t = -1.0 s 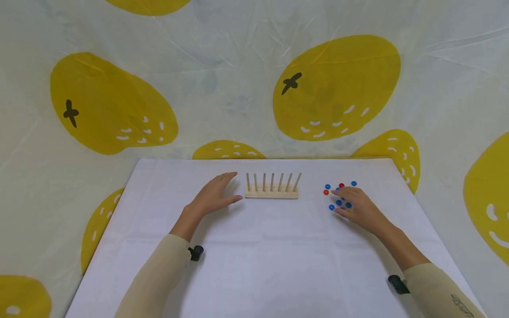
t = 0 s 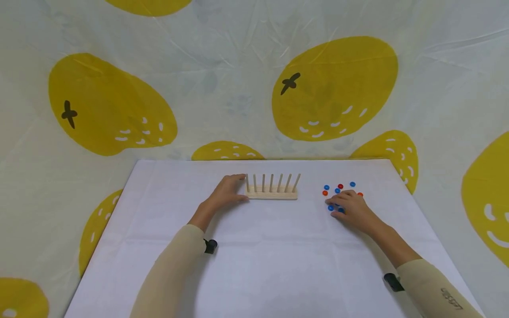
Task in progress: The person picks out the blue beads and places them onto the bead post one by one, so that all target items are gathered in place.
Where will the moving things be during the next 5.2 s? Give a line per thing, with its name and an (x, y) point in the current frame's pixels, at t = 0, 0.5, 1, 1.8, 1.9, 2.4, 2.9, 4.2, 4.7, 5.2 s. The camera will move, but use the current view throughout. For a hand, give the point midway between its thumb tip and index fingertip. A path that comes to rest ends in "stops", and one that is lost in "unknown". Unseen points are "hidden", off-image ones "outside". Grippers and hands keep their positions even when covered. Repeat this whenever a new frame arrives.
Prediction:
blue bead: (330, 208) (330, 208) (331, 208) (328, 207) (327, 206) (315, 194) (295, 180) (251, 172) (247, 174) (247, 175)
right hand: (335, 210) (336, 210) (337, 210) (335, 209) (333, 207) (321, 196) (300, 182) (256, 174) (251, 175) (252, 177)

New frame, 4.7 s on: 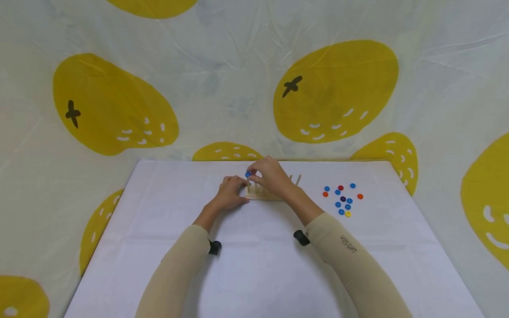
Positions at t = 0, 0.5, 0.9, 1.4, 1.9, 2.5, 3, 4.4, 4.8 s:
blue bead: (248, 175) (248, 176) (248, 177) (249, 191) stops
right hand: (252, 176) (253, 178) (253, 179) (254, 177) (267, 173) (307, 176) (337, 193) (347, 214) (345, 212)

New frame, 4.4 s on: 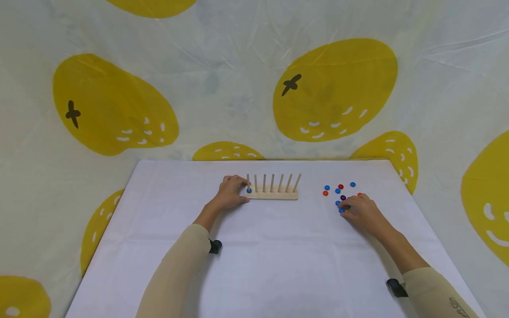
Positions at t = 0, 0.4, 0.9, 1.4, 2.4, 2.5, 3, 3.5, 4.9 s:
blue bead: (341, 209) (340, 207) (328, 193) (312, 170) (262, 167) (258, 168) (248, 172) (248, 175) (249, 189)
right hand: (347, 213) (345, 211) (333, 196) (316, 173) (266, 168) (262, 170) (252, 174) (251, 176) (267, 173)

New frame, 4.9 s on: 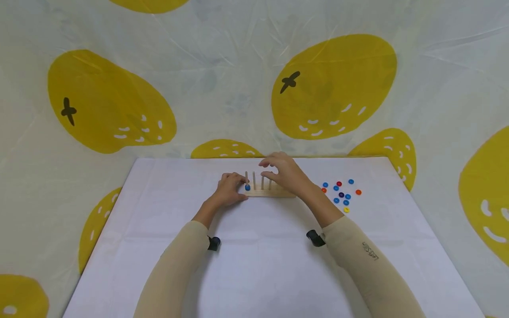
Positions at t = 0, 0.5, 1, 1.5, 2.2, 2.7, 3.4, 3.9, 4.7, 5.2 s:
blue bead: (336, 201) (336, 201) (336, 201) (336, 201) (336, 201) (335, 198) (322, 178) (292, 169) (258, 168) (247, 169)
right hand: (265, 171) (303, 177) (336, 188) (342, 201) (342, 204) (341, 202) (327, 181) (297, 171) (263, 170) (252, 172)

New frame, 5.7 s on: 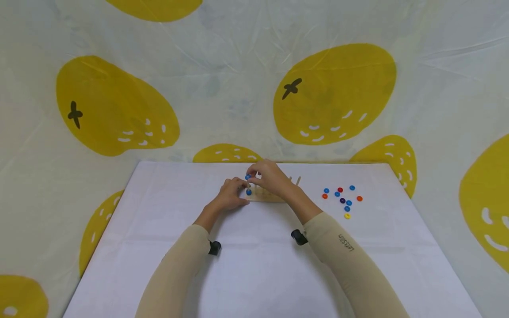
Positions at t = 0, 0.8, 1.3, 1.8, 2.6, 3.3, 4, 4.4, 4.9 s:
blue bead: (247, 177) (249, 189) stops
right hand: (252, 179) (253, 179) (259, 176) (282, 173) (338, 189) (354, 208) (354, 212) (354, 212) (355, 207)

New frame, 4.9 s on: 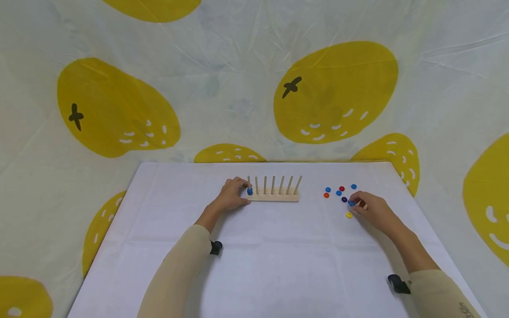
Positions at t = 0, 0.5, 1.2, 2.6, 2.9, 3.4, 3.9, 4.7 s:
blue bead: (352, 203) (339, 192) (306, 174) (249, 172) (249, 175) (248, 178) (248, 179) (250, 187)
right hand: (356, 206) (344, 195) (310, 177) (253, 175) (252, 178) (253, 179) (254, 178) (269, 173)

